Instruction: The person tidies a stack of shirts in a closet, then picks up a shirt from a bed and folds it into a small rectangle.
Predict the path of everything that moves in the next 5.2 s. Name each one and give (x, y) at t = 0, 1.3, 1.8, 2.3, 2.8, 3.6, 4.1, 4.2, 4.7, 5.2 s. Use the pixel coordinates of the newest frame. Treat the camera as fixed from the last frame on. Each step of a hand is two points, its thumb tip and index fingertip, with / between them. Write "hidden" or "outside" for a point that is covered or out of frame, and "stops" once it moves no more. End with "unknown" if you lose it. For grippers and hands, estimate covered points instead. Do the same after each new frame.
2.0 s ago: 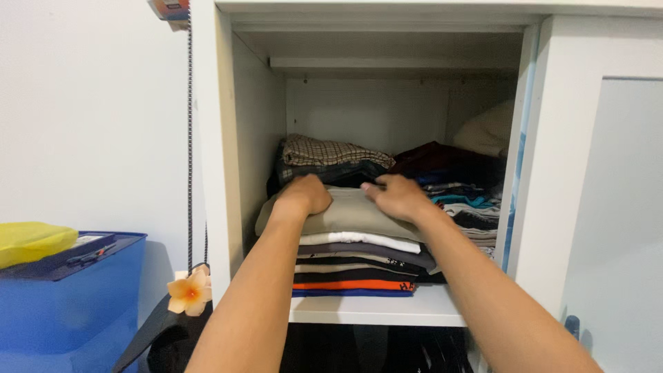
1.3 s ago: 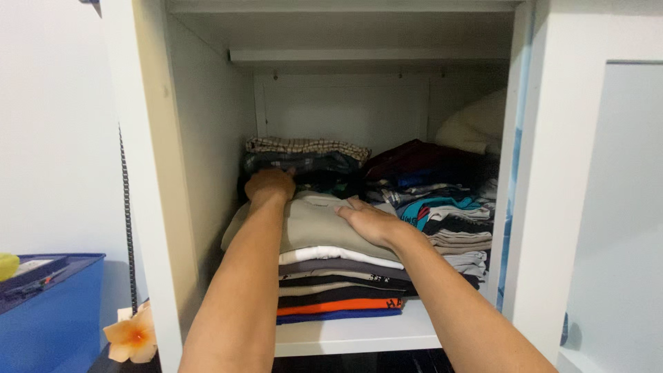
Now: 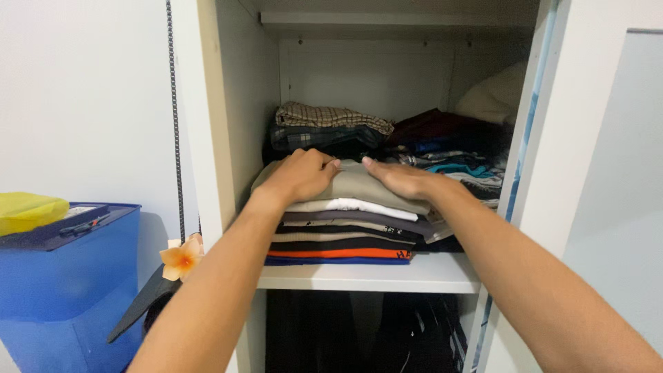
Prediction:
folded beige shirt: (347, 184) (352, 187) (358, 187) (369, 179) (341, 194) (346, 187) (346, 186) (350, 190) (340, 202) (340, 202)
left hand: (335, 162)/(332, 169) (299, 212)/(319, 177) (304, 198)/(325, 182) (297, 194)/(302, 186) (334, 182)/(325, 182) (354, 190)/(344, 173) (353, 190)/(346, 194) (354, 186)/(345, 193) (348, 239)/(326, 198) (328, 307)/(296, 252)
right hand: (369, 163)/(376, 164) (402, 215)/(370, 175) (422, 208)/(380, 178) (443, 201)/(425, 180) (355, 180)/(364, 183) (363, 194)/(360, 176) (374, 193)/(370, 181) (374, 195)/(371, 185) (363, 240)/(380, 196) (341, 305)/(361, 252)

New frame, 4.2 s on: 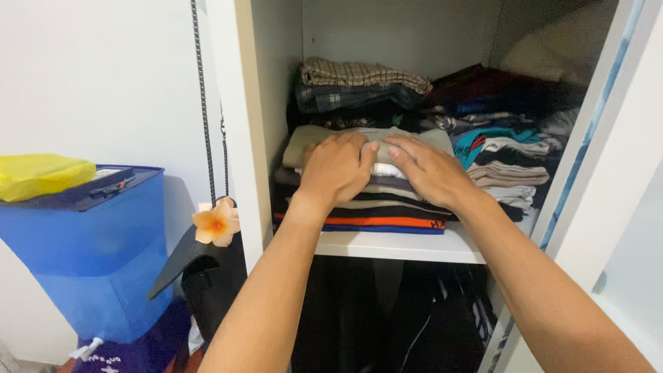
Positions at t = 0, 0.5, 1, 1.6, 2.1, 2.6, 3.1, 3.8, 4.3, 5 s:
folded beige shirt: (370, 145) (360, 160) (360, 160) hidden hidden hidden hidden hidden hidden hidden
left hand: (372, 140)/(361, 147) (363, 197)/(340, 153) (341, 267)/(308, 212) outside unknown
right hand: (393, 151)/(389, 139) (379, 199)/(400, 151) (354, 265)/(377, 213) outside unknown

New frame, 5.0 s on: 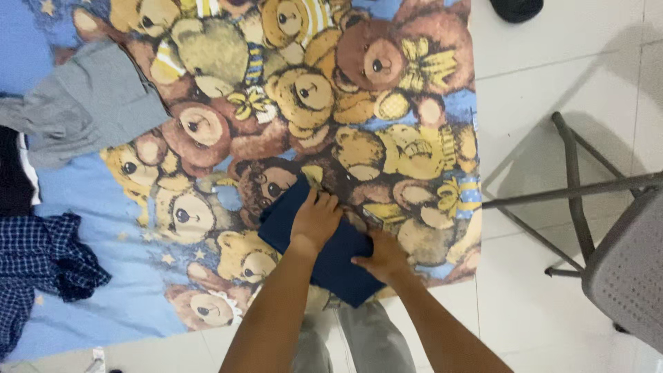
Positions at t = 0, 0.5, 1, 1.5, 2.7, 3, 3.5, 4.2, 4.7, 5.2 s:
folded navy T-shirt: (321, 245) (325, 235) (337, 210) (338, 202) (627, 247) (629, 240) stops
left hand: (324, 225)/(335, 207) (299, 239)/(317, 211) (282, 248)/(276, 222) (294, 211)/(277, 192) (554, 275)/(553, 234) (471, 303)/(473, 268) outside/(300, 338) outside outside outside
right hand: (354, 261)/(369, 239) (366, 269)/(360, 242) (371, 251)/(388, 225) (381, 209)/(385, 212) outside (575, 313)/(596, 300) (412, 326)/(423, 291) outside/(144, 347) (71, 337)/(72, 306) outside/(9, 270)

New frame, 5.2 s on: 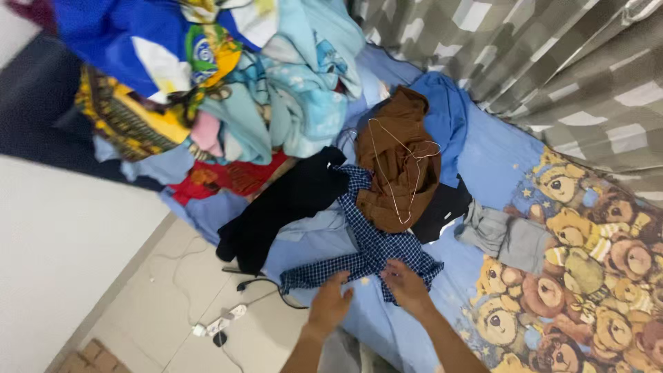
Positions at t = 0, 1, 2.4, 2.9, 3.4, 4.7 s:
black T-shirt: (282, 207) (298, 194) outside outside outside (533, 318)
left hand: (351, 289)/(346, 272) (340, 244)/(344, 239) unknown
right hand: (384, 276)/(387, 264) (369, 302)/(379, 292) outside outside outside outside

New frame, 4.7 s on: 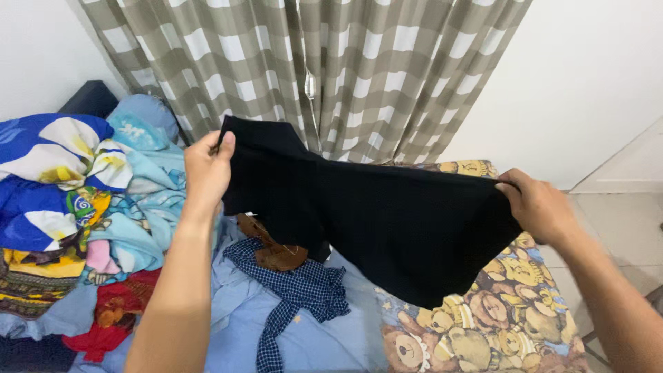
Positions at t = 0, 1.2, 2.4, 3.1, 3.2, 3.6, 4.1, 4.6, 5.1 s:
black T-shirt: (363, 218) (415, 275) (445, 274) (445, 274) (445, 274) (445, 274) (445, 274) (449, 282) (458, 265)
left hand: (234, 133)/(240, 137) (341, 216)/(334, 206) outside/(401, 372) outside outside (500, 272)/(496, 272) (508, 226)/(498, 230) (483, 236)/(479, 233) (486, 213)/(483, 209)
right hand: (498, 191)/(498, 186) (550, 248)/(551, 241) (590, 346)/(585, 336) outside outside (593, 358)/(580, 355) (551, 353)/(540, 353) (528, 338)/(527, 341) (552, 336)/(555, 338)

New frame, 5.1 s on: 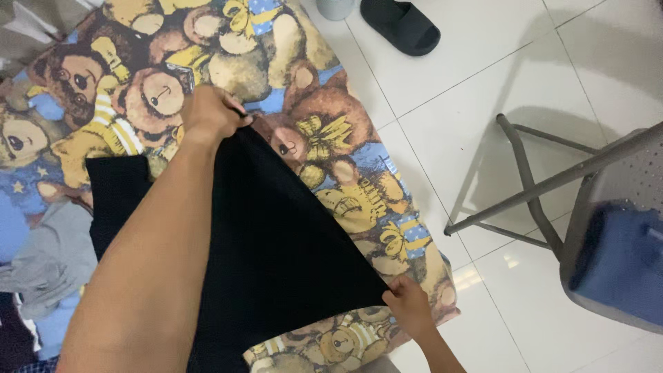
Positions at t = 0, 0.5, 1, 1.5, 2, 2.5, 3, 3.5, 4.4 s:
black T-shirt: (233, 254) (231, 248) (239, 254) (263, 245) (273, 224) (294, 220) (294, 228) (280, 242) outside
left hand: (246, 124)/(239, 114) (211, 112)/(215, 103) (247, 145)/(249, 144) (275, 86)/(277, 81) (314, 178)/(318, 166) (192, 302)/(190, 312) (232, 327)/(239, 340) (221, 341)/(223, 347) outside
right hand: (386, 294)/(391, 293) (381, 303)/(390, 304) (393, 301)/(401, 306) (397, 297)/(403, 299) (420, 280)/(426, 273) (432, 271)/(443, 276) (444, 268)/(453, 267) (440, 267)/(446, 265) unknown

